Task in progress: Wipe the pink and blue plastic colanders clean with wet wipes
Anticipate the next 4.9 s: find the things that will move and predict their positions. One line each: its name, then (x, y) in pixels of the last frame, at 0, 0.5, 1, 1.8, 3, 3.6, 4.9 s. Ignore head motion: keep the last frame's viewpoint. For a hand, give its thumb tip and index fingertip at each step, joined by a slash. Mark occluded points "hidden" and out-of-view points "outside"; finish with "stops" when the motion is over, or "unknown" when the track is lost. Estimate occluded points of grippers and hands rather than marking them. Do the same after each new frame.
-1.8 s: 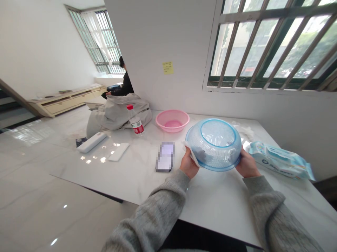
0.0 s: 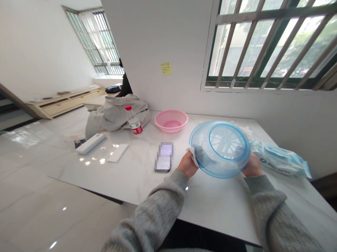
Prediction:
blue plastic colander: (220, 149) (223, 156) (222, 172) (215, 137) (216, 136) (216, 140) (219, 139)
white wet wipe: (193, 155) (193, 156) (190, 150) (203, 157) (201, 157) (195, 155) (206, 161)
left hand: (195, 146)/(200, 147) (193, 145)/(198, 147) (193, 145)/(200, 148) (201, 148)/(209, 147) (200, 148)/(203, 149) (192, 145)/(196, 154) (200, 150)/(207, 158)

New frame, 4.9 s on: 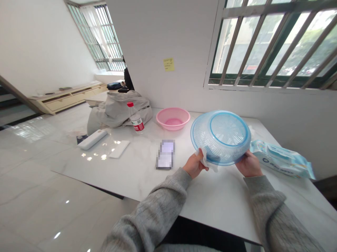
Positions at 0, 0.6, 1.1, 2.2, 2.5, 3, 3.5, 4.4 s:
blue plastic colander: (221, 137) (219, 136) (217, 136) (212, 133) (221, 139) (213, 134) stops
white wet wipe: (207, 160) (205, 158) (203, 156) (202, 152) (204, 157) (198, 153) stops
left hand: (202, 148)/(208, 156) (198, 145)/(204, 148) (198, 144)/(201, 147) (199, 146)/(198, 148) (202, 148)/(200, 149) (195, 151)/(190, 147) (197, 151)/(193, 147) (197, 148)/(192, 146)
right hand: (243, 145)/(242, 141) (240, 145)/(240, 143) (240, 144)/(236, 143) (229, 153)/(226, 145) (241, 152)/(245, 151) (239, 144)/(231, 141) (239, 144)/(229, 143) (224, 158)/(219, 148)

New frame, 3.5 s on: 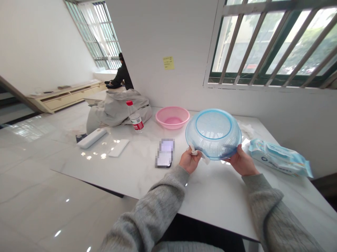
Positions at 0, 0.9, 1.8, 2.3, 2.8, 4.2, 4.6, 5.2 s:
blue plastic colander: (214, 134) (212, 133) (225, 146) (243, 138) (238, 140) (230, 144) (226, 144) hidden
white wet wipe: (199, 153) (200, 152) (201, 156) (200, 153) (200, 154) (204, 158) (204, 158) (206, 154)
left hand: (197, 150)/(192, 146) (197, 147)/(192, 145) (199, 147)/(199, 148) (198, 143)/(202, 151) (199, 143)/(200, 153) (200, 145)/(207, 152) (200, 145)/(203, 151) (204, 147)/(204, 150)
right hand: (238, 143)/(229, 142) (223, 156)/(218, 147) (250, 144)/(249, 144) (259, 143)/(254, 140) (256, 145)/(253, 140) (254, 146)/(254, 143) (246, 146)/(245, 145) unknown

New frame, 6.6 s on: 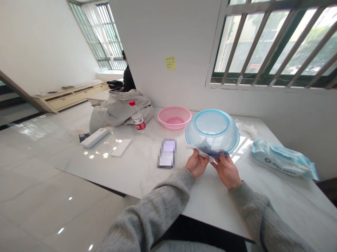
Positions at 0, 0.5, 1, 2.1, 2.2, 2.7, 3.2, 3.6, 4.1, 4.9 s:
blue plastic colander: (213, 133) (214, 131) (219, 141) (212, 134) (207, 131) (210, 134) (211, 134) (212, 134) (212, 135) (207, 135)
white wet wipe: (202, 151) (203, 151) (197, 152) (200, 150) (200, 149) (209, 154) (206, 157) (207, 158) (208, 158) (205, 154)
left hand: (199, 145)/(202, 145) (198, 142)/(200, 146) (197, 143)/(198, 144) (199, 145)/(198, 144) (201, 147)/(200, 145) (213, 162)/(213, 153) (208, 162)/(205, 155) (204, 162)/(202, 156) (206, 162)/(201, 157) (207, 161)/(203, 155)
right hand: (222, 152)/(219, 150) (228, 150)/(223, 148) (252, 143)/(243, 141) (241, 145)/(232, 143) (232, 149)/(226, 144) (226, 152)/(223, 147) (223, 154)/(222, 149) (225, 153)/(223, 147) (238, 147)/(235, 140) (235, 147)/(225, 147)

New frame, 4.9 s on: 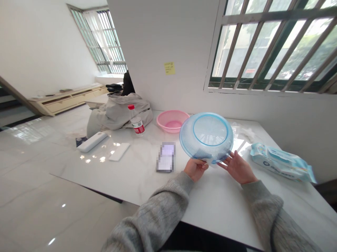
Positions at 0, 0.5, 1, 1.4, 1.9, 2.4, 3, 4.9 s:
blue plastic colander: (206, 138) (215, 143) (214, 140) (221, 146) (224, 148) (223, 147) (229, 144) (231, 145)
left hand: (206, 164)/(203, 159) (208, 167)/(208, 160) (206, 163)/(205, 155) (203, 157)/(200, 151) (201, 150)/(208, 156) (197, 148)/(212, 154) (201, 149)/(211, 151) (207, 153)/(206, 145)
right hand: (234, 150)/(224, 151) (241, 148)/(234, 147) (235, 153)/(228, 154) (248, 150)/(243, 146) (252, 150)/(245, 147) (252, 148)/(241, 147) (258, 151)/(250, 146) (256, 148)/(253, 144)

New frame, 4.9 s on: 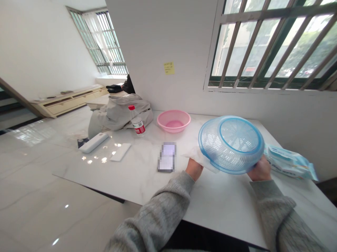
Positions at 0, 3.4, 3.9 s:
white wet wipe: (202, 159) (210, 158) (210, 158)
left hand: (207, 152)/(206, 144) (203, 149)/(208, 150) (205, 150)/(209, 153)
right hand: (256, 147)/(254, 143) (252, 149)/(246, 146) (253, 150)/(246, 147)

